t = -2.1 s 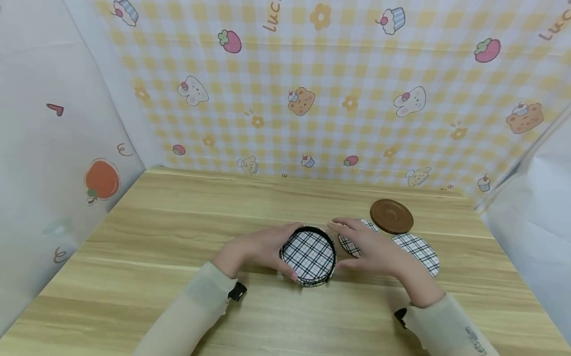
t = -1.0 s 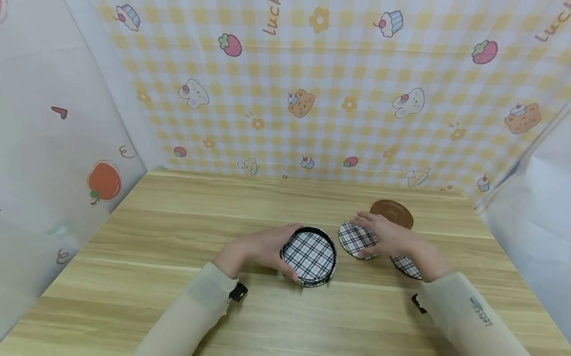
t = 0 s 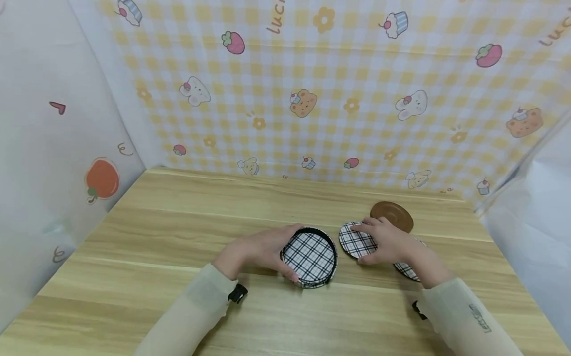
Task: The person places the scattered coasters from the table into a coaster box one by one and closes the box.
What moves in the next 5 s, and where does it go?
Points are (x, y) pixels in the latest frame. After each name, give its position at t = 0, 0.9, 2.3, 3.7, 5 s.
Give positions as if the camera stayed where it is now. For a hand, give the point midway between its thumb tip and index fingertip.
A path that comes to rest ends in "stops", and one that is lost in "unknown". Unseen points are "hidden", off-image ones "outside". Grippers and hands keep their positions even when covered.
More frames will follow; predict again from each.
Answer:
round black-and-white plaid coaster: (360, 240) (365, 237) (326, 249) (307, 254) (310, 257)
right hand: (352, 245) (357, 243) (318, 256) (301, 262) (342, 253)

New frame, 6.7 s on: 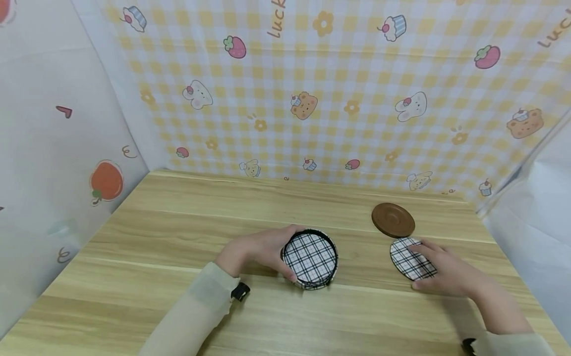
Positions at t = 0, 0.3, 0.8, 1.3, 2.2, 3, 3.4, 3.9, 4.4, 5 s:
round black-and-white plaid coaster: (415, 259) (415, 259) (411, 260) (406, 260) (389, 255) (373, 253) (359, 253) (338, 253) (323, 255) (313, 256)
right hand: (408, 269) (408, 267) (406, 271) (400, 269) (383, 263) (366, 262) (353, 261) (333, 261) (319, 265) (308, 265)

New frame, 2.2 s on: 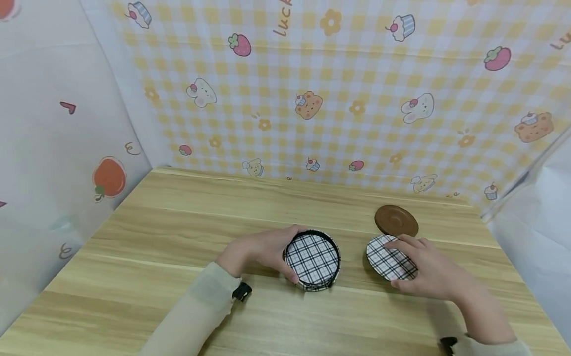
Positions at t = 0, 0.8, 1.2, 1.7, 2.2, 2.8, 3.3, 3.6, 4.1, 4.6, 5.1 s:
round black-and-white plaid coaster: (393, 259) (377, 256) (362, 256) (341, 255) (325, 257) (315, 258) stops
right hand: (385, 266) (369, 265) (356, 264) (335, 263) (322, 267) (310, 267) (309, 266) (307, 266) (306, 266) (307, 266) (318, 263)

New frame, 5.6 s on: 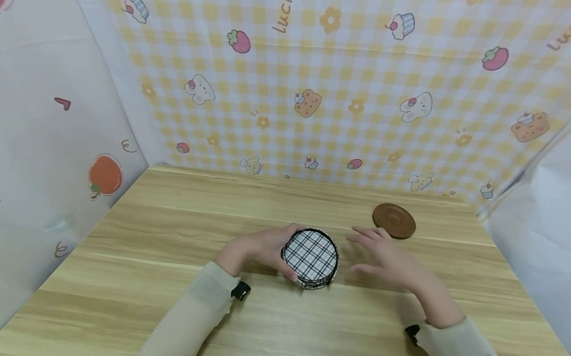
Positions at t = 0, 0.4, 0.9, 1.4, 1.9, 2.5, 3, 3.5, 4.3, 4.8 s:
round brown wooden lid: (394, 221) (394, 221) (394, 221) (394, 221) (392, 219) (392, 220) (391, 222) (389, 226) (388, 228) (380, 231)
right hand: (346, 255) (369, 247) (379, 235) (383, 226) (384, 223) (382, 223) (381, 224) (381, 230) (378, 233) (371, 236)

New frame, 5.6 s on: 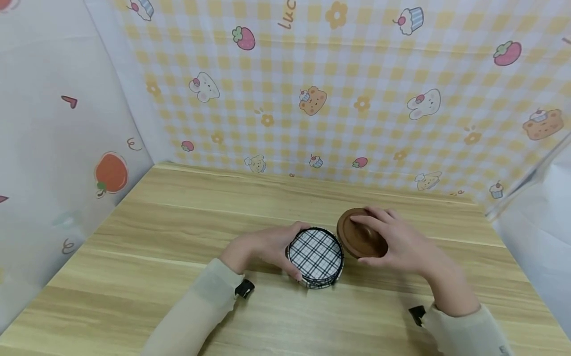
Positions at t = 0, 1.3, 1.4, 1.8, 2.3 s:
round brown wooden lid: (362, 234) (320, 249) (319, 251) (315, 252) (315, 253)
right hand: (352, 241) (310, 259) (308, 260) (305, 263) (304, 264)

